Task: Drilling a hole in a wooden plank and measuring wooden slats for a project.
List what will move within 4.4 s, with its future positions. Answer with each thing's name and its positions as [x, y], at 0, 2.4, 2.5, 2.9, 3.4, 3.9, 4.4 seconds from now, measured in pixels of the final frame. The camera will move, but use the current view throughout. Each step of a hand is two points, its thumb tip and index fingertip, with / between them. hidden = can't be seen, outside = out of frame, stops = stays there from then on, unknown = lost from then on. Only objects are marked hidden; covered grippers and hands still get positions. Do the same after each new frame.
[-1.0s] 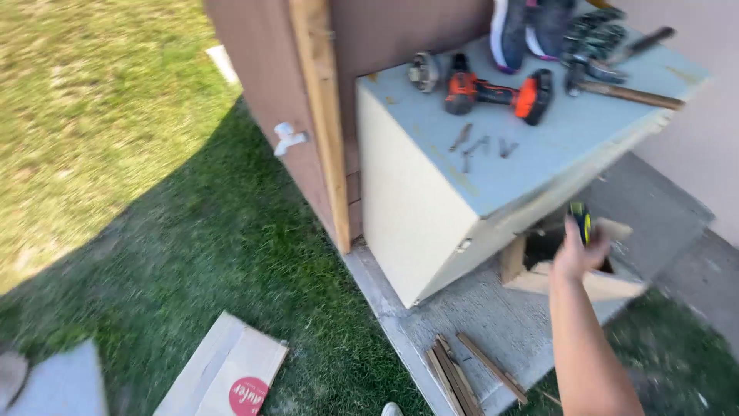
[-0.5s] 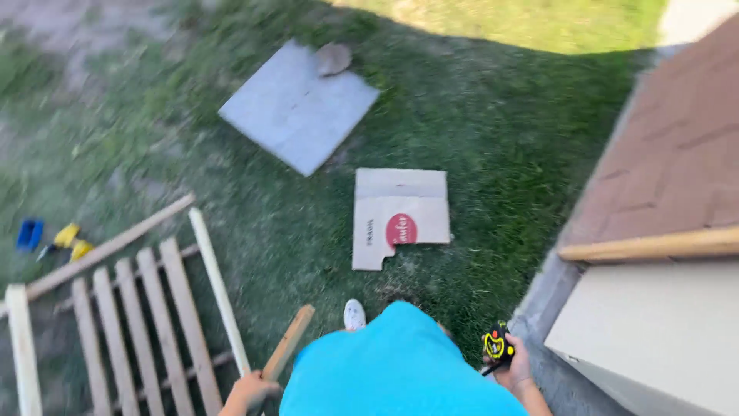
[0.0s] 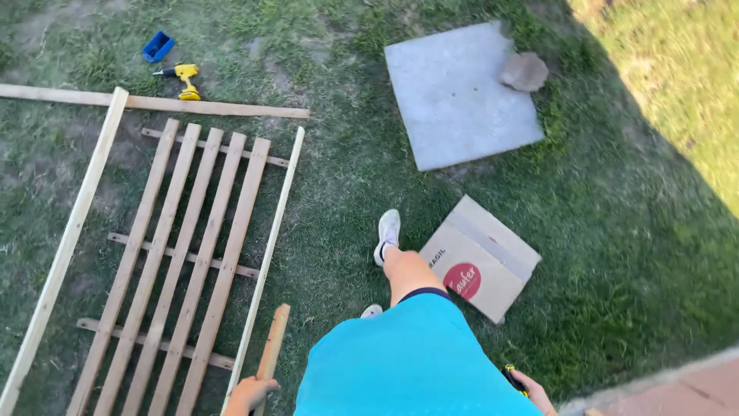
black and yellow tape measure: [514, 378] hidden hidden outside outside outside outside
short brown wood piece with screws: [269, 361] [182, 3] outside outside outside outside outside
left hand: [280, 383]/[267, 387] outside/[201, 6] outside/[194, 0] outside outside outside outside

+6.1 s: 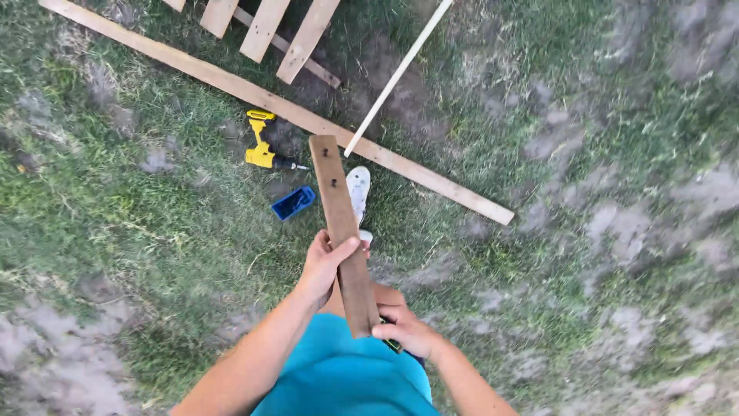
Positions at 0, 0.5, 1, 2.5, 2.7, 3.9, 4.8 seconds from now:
black and yellow tape measure: [390, 337] [433, 259] [442, 183] hidden hidden [436, 127] [436, 127]
short brown wood piece with screws: [343, 236] [357, 169] [366, 173] [325, 148] [324, 149] [351, 108] [348, 132]
left hand: [356, 241]/[348, 235] [375, 176]/[366, 172] [392, 181]/[378, 180] [361, 157]/[346, 148] [360, 157]/[345, 150] [325, 166]/[358, 162] [320, 123]/[333, 124]
right hand: [371, 330]/[361, 327] [421, 239]/[412, 245] [431, 188]/[437, 184] [418, 131]/[426, 116] [403, 125]/[408, 118] [377, 138]/[371, 132] [373, 151]/[371, 148]

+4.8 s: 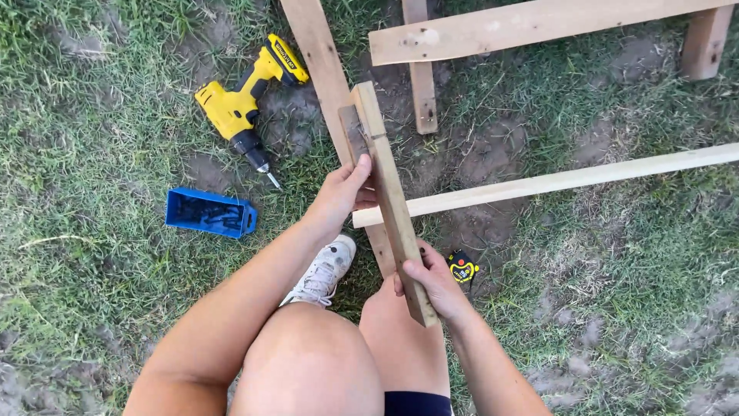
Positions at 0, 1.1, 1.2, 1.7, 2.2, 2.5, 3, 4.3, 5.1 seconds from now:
short brown wood piece with screws: [393, 206] [370, 220] [363, 219] [339, 198] [326, 198] [324, 197] [316, 188] [462, 135] [463, 104]
long pale wooden batten: [548, 183] [548, 183] [548, 183] [548, 183] [548, 183] [548, 183] [548, 183] [542, 168] [529, 130]
slatted wooden panel: [543, 25] [543, 25] [543, 25] [543, 25] [543, 25] [543, 25] [543, 25] [543, 25] [430, 45]
left hand: [368, 154]/[379, 171] [352, 153]/[350, 162] [346, 153]/[344, 162] [289, 144]/[340, 140] [275, 147]/[336, 147] [270, 149]/[336, 147] [262, 149]/[333, 143] [406, 214]/[406, 188] [388, 66]/[370, 50]
right hand: [404, 267]/[399, 254] [402, 249]/[364, 268] [397, 247]/[357, 266] [375, 261]/[352, 250] [353, 294]/[366, 240] [351, 298]/[365, 238] [351, 292]/[357, 252] [443, 174]/[459, 145] [457, 131]/[468, 102]

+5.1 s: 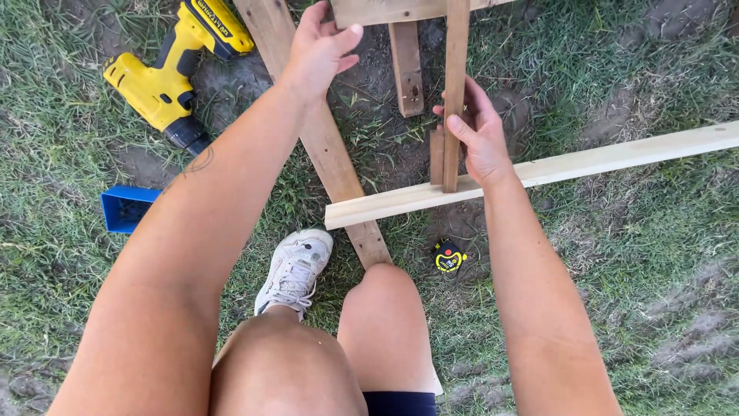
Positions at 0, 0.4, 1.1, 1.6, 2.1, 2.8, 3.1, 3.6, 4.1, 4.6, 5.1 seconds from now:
short brown wood piece with screws: [455, 81] [445, 87] [439, 122] [439, 123] [434, 119] [436, 116] [435, 112] [435, 114] [434, 117] [436, 120] [430, 108]
long pale wooden batten: [537, 172] [537, 172] [537, 172] [537, 172] [537, 172] [579, 192] [583, 192] [584, 199] [575, 199] [565, 207] [551, 191]
slatted wooden panel: [410, 12] outside outside outside [416, 27] stops
left hand: [357, 29]/[335, 1] [350, 23]/outside [351, 15]/outside [354, 15]/outside [375, 94]/[357, 78] [361, 259]/[371, 255] [364, 258]/[372, 255] [362, 258]/[371, 255] [347, 265]/[356, 244] [351, 268]/[358, 253] [344, 244]/[349, 234]
right hand: [446, 118]/[462, 76] [444, 146]/[448, 111] [441, 167]/[444, 137] [443, 164]/[440, 146] [443, 166]/[441, 147] [449, 160]/[440, 145] [448, 159]/[440, 144] [450, 157]/[436, 147] [451, 159]/[440, 158] [458, 163]/[445, 164] [433, 142]/[428, 142]

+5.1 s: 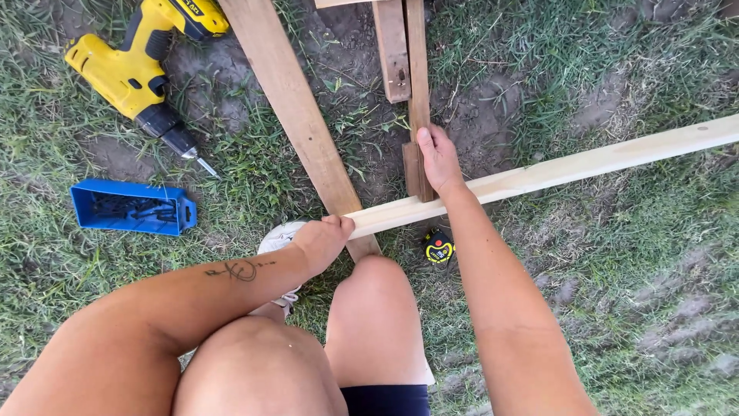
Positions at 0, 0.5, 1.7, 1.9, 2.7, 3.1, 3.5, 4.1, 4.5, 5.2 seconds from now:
short brown wood piece with screws: [419, 92] [415, 87] [397, 69] [393, 80] [390, 97] [393, 102] [390, 100] [385, 76] [401, 81] [411, 92]
long flat wooden plank: [303, 121] [303, 121] [218, 73] [262, 69] [311, 71] [380, 78] [392, 85] [400, 164] stops
long pale wooden batten: [543, 174] [520, 176] [520, 176] [520, 176] [520, 176] [520, 176] [520, 176] [520, 176] [570, 151] [583, 159]
slatted wooden panel: [387, 17] [387, 17] outside outside outside outside outside outside outside outside
left hand: [333, 235]/[338, 224] [322, 157]/[293, 129] [300, 116]/[284, 97] [331, 112]/[311, 79] [355, 133]/[343, 104] [396, 121]/[385, 94] [405, 127]/[391, 98] [349, 150]/[351, 140] [378, 213]/[372, 182] [370, 224]/[376, 198]
right hand: [422, 127]/[418, 128] [397, 141]/[429, 125] [385, 99]/[427, 81] [385, 109]/[427, 94] [394, 131]/[446, 108] [395, 133]/[447, 112] [394, 134]/[439, 116] [379, 113]/[420, 101] [380, 92]/[428, 82] [428, 115]/[421, 121]

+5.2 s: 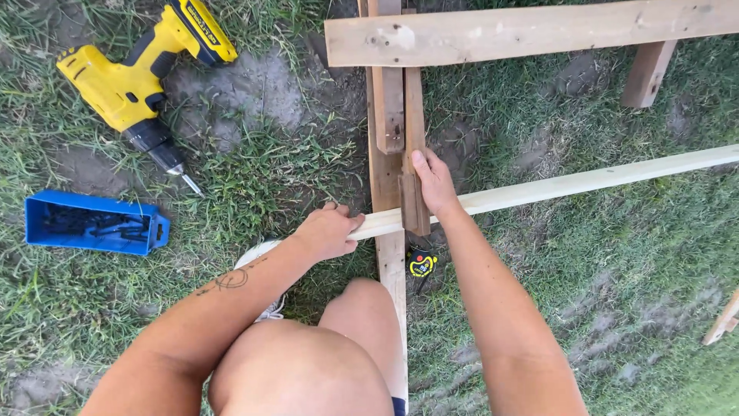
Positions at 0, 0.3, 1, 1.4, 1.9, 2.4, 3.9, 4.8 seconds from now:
black and yellow tape measure: [421, 263] [421, 263] [421, 263] [418, 260] [374, 296] [370, 293] [404, 332] [412, 199]
short brown wood piece with screws: [415, 127] [410, 125] [428, 121] stops
long pale wooden batten: [543, 188] [540, 193] [541, 185] [535, 189] [518, 194] stops
left hand: [356, 243]/[360, 220] [354, 254]/[362, 230] [354, 249]/[359, 219] [355, 235]/[352, 213] [375, 282]/[369, 273] [350, 291]/[349, 270] [371, 96]/[380, 153] [357, 202]/[362, 212]
right hand: [416, 148]/[407, 153] [405, 151]/[407, 156] [473, 217]/[467, 215] [409, 275]/[428, 250] [376, 312]/[372, 269] [361, 306]/[357, 271] [381, 311]/[374, 320] [406, 161]/[394, 169]

